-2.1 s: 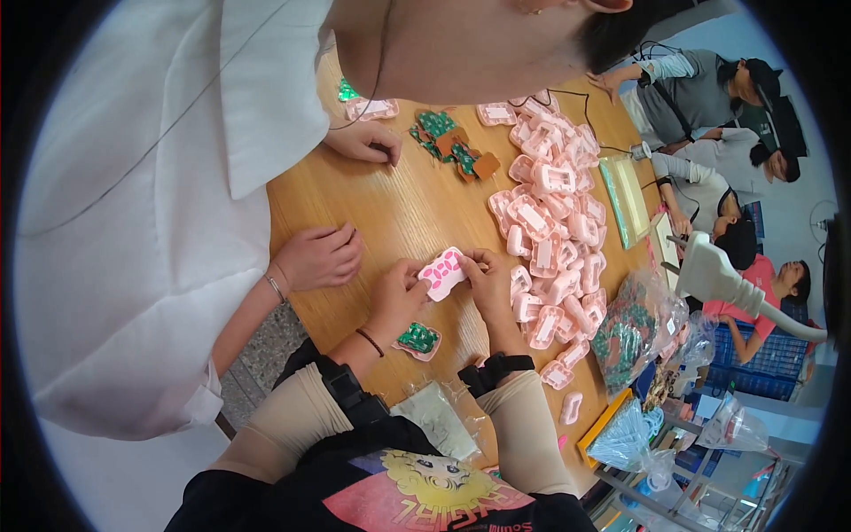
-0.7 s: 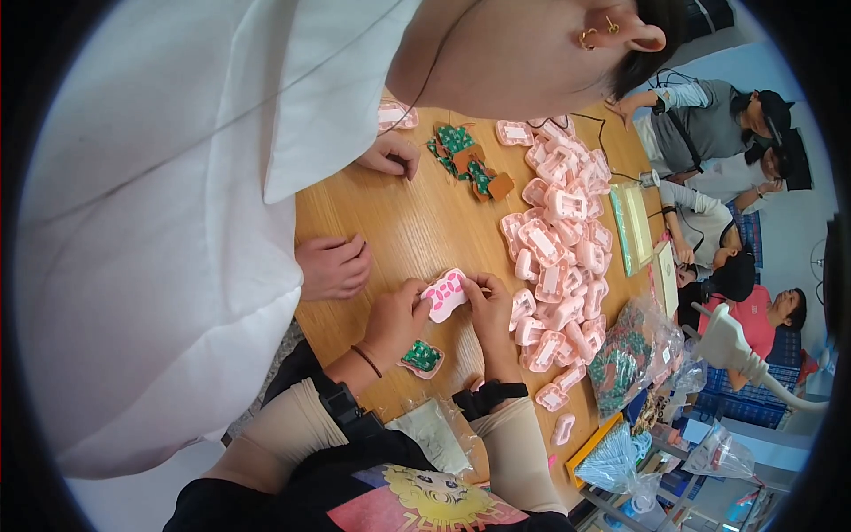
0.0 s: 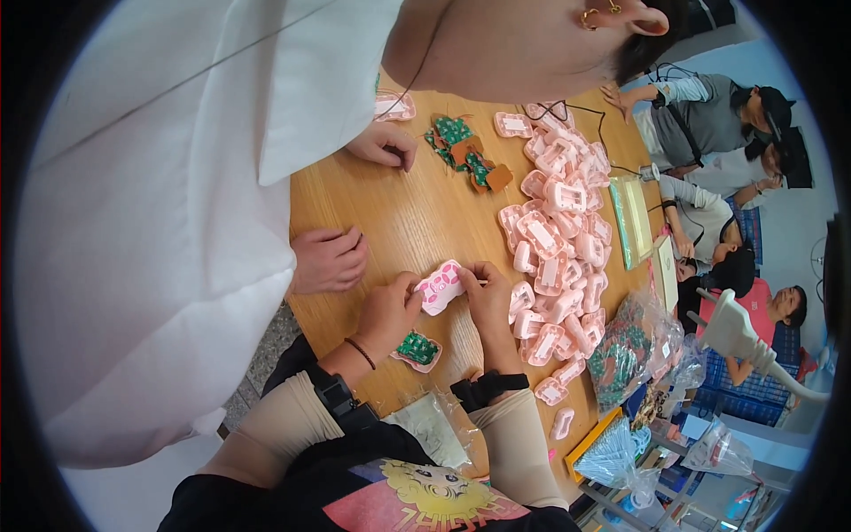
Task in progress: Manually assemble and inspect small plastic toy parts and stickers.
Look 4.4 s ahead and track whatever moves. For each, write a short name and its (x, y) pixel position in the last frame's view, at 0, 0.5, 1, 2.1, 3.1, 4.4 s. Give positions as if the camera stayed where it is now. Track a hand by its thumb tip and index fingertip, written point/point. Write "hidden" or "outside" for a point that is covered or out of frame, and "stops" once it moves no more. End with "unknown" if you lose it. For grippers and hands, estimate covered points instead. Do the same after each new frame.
pink toy game controller: (440, 287) (439, 303) (509, 408) (494, 401) (472, 403) outside
left hand: (422, 293)/(419, 285) (422, 296)/(418, 288) (420, 343)/(423, 319) (397, 318)/(419, 303) (413, 368)/(432, 315) (422, 278)/(429, 267)
right hand: (461, 270)/(465, 271) (459, 274)/(461, 273) (475, 332)/(481, 317) (420, 321)/(432, 317) (443, 355)/(459, 318) (463, 278)/(449, 274)

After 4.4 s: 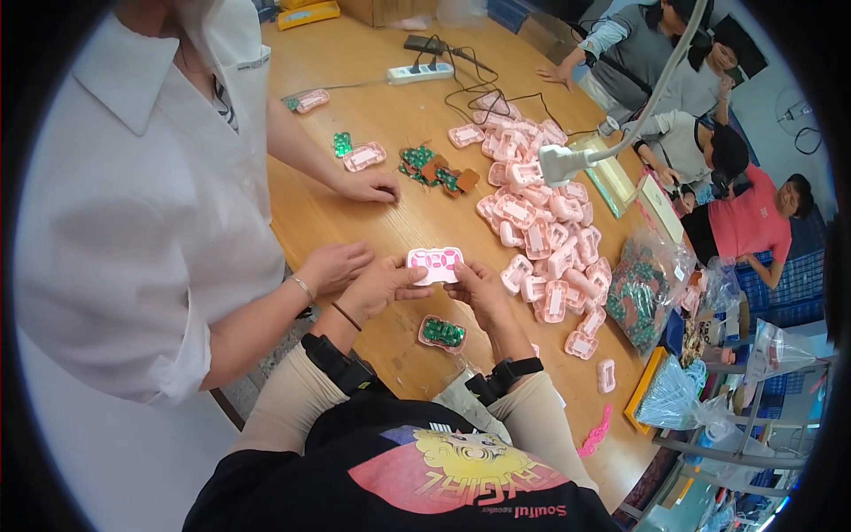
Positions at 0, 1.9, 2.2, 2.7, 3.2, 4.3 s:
pink toy game controller: (435, 265) (243, 32) stops
left hand: (423, 269)/(430, 263) (386, 294)/(386, 271) (388, 293)/(387, 270) unknown
right hand: (457, 262)/(449, 264) (479, 334)/(479, 325) (479, 337)/(479, 330) (481, 336)/(480, 329) (480, 338)/(479, 330) (516, 353)/(518, 339)

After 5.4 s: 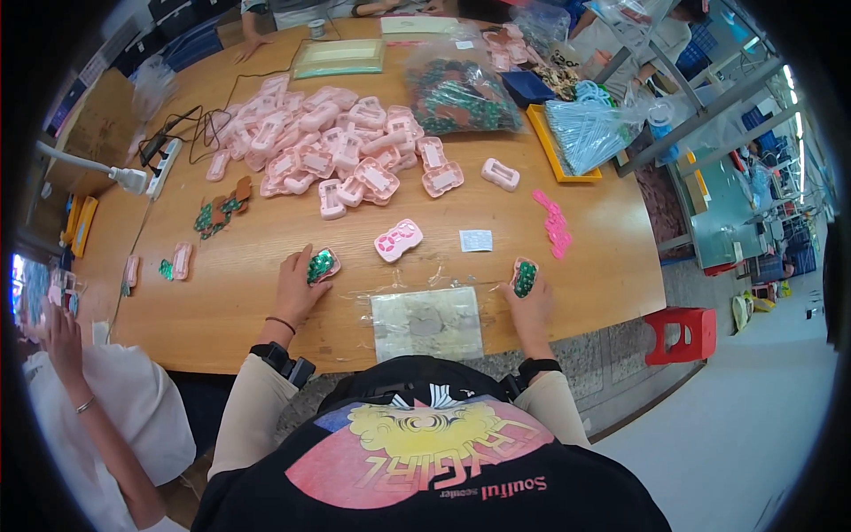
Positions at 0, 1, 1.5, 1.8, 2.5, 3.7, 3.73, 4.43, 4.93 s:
pink shell with green circuit board: (322, 266) (316, 269) (340, 257) stops
pink shell with green circuit board: (524, 277) (473, 258) (452, 238) stops
left hand: (326, 284)/(310, 246) (315, 300)/(289, 267) (307, 296)/(290, 274) (317, 281)/(303, 263) (305, 266)/(295, 253) (298, 295)/(297, 271) (297, 294)/(297, 270) (304, 309)/(293, 285) (315, 375)/(304, 355)
right hand: (506, 288)/(538, 272) (463, 282)/(491, 250) (446, 261)/(466, 228) (483, 267)/(497, 247) (522, 299)/(529, 286) (526, 315)/(536, 296) (526, 314)/(536, 295) (524, 312)/(533, 294) (512, 330)/(525, 311)

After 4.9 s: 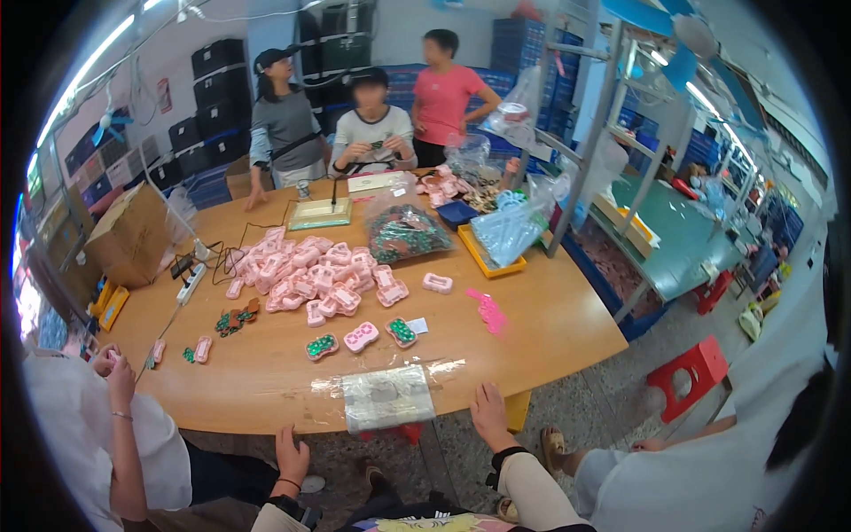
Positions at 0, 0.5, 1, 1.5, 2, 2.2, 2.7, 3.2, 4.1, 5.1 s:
left hand: (302, 443)/(293, 425) (334, 514)/(330, 507) (345, 531)/(339, 527) outside outside outside outside (284, 529)/(283, 524) (364, 346)/(370, 340) (372, 333)/(373, 324)
right hand: (472, 404)/(480, 385) (474, 412)/(478, 387) (484, 412)/(482, 385) (486, 405)/(486, 381) outside unknown

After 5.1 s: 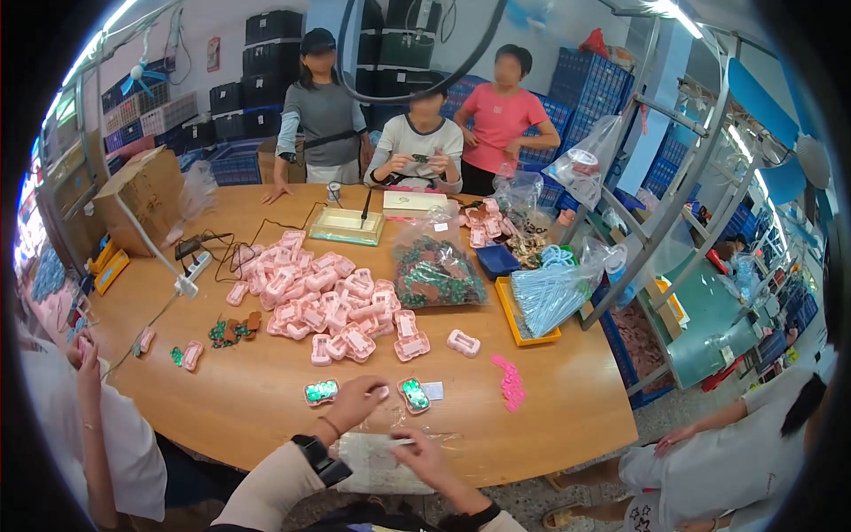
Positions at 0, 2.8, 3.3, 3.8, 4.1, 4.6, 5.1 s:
left hand: (380, 391)/(383, 380) (230, 519)/(237, 506) outside outside unknown
right hand: (391, 449)/(392, 436) outside outside (138, 510)/(137, 500) (133, 490)/(130, 477) (115, 467)/(116, 455) (95, 405)/(95, 394)

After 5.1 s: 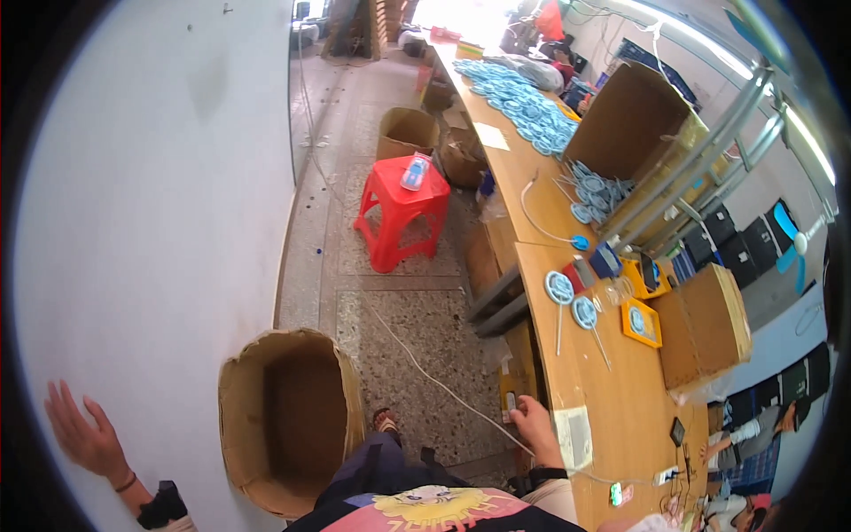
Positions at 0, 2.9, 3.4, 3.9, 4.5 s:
red plastic stool: (404, 199) (327, 223) (321, 227) (321, 227) hidden
right hand: (511, 412)/(520, 397) (360, 217)/(367, 219) (424, 176)/(426, 179) (410, 143)/(410, 147) (390, 105)/(390, 108)

